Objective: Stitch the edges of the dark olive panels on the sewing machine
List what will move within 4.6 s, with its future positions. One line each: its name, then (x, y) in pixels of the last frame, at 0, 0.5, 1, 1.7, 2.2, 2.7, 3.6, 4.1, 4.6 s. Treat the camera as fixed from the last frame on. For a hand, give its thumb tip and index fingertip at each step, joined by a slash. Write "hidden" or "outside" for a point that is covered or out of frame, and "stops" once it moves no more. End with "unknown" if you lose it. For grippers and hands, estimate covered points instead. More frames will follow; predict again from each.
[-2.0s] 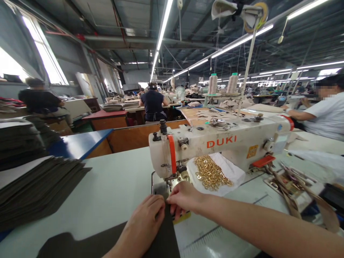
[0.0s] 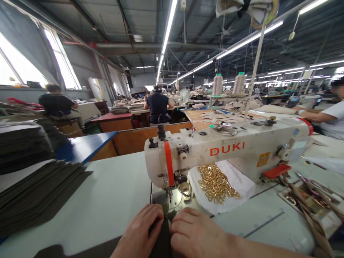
dark olive fabric panel: (110, 252) (111, 248) (109, 251) (114, 246) (106, 254) (104, 254) (121, 221) (119, 224) (116, 229)
left hand: (162, 217)/(163, 226) (163, 217)/(164, 226) (163, 218)/(164, 227) (163, 216)/(165, 224) (162, 220)/(166, 227) (158, 221)/(168, 221) (168, 197)/(172, 200) (167, 198)/(172, 200) (156, 217)/(170, 205)
right hand: outside/(174, 248) outside/(168, 250) (167, 256)/(167, 238) (164, 257)/(167, 240) (168, 255)/(166, 236) (168, 250)/(167, 236) (172, 222)/(173, 218) (172, 222)/(173, 219) (173, 231)/(171, 226)

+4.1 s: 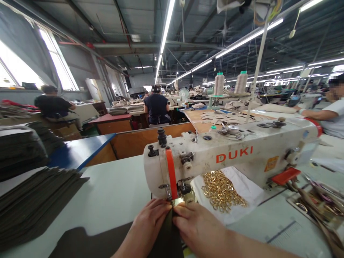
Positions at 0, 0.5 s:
left hand: (170, 209)/(174, 210) (157, 230)/(172, 214)
right hand: (175, 234)/(177, 231) (177, 245)/(174, 239)

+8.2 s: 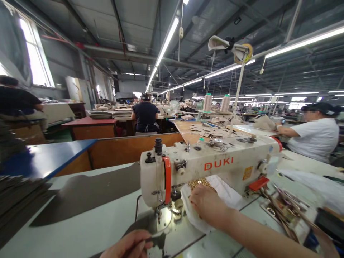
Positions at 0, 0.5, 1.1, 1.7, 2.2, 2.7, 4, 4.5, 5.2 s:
dark olive fabric panel: (105, 254) (105, 254) (105, 254) (105, 254) (105, 254) (105, 254) (105, 254) outside outside
small olive fabric tab: hidden hidden (153, 245) (153, 248) (149, 252) outside (150, 249) (154, 250) (148, 248)
small gold metal ring: hidden (204, 197) (155, 241) (155, 245) (149, 248) (150, 253) (151, 245) (158, 248) hidden

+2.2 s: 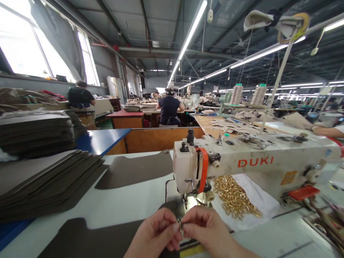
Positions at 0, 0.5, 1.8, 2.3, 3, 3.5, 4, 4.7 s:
dark olive fabric panel: (110, 242) (110, 242) (110, 242) (114, 240) outside outside outside (123, 255)
small gold metal ring: (180, 225) (180, 230) (181, 223) (187, 228) hidden hidden hidden hidden
left hand: (180, 222)/(176, 228) (184, 232)/(177, 233) (180, 233)/(172, 231) (165, 223)/(167, 212) (174, 237)/(177, 223) (177, 224)/(181, 231) stops
right hand: (183, 231)/(183, 226) (179, 233)/(181, 231) (183, 234)/(181, 231) (190, 234)/(190, 237) (183, 226)/(181, 231) (183, 222)/(179, 229) (189, 228)/(189, 234) (189, 233)/(188, 234)

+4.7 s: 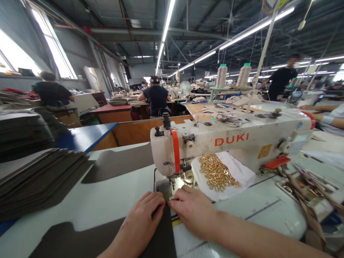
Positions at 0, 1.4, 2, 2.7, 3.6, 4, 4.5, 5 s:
dark olive fabric panel: (107, 237) (115, 226) (113, 229) (108, 235) (115, 225) (125, 208) (127, 203) (124, 208)
left hand: (163, 203)/(167, 209) (163, 204)/(164, 209) (165, 201)/(167, 207) (164, 203)/(167, 209) (163, 202)/(175, 201) (170, 189)/(176, 190) (171, 186)/(175, 186) (169, 191)/(175, 187)
right hand: (175, 209)/(174, 211) (163, 243)/(170, 235) (165, 251)/(170, 237) (169, 232)/(166, 218) (176, 217)/(176, 213) (178, 204)/(177, 202) (177, 200)/(177, 200) (176, 209)/(177, 208)

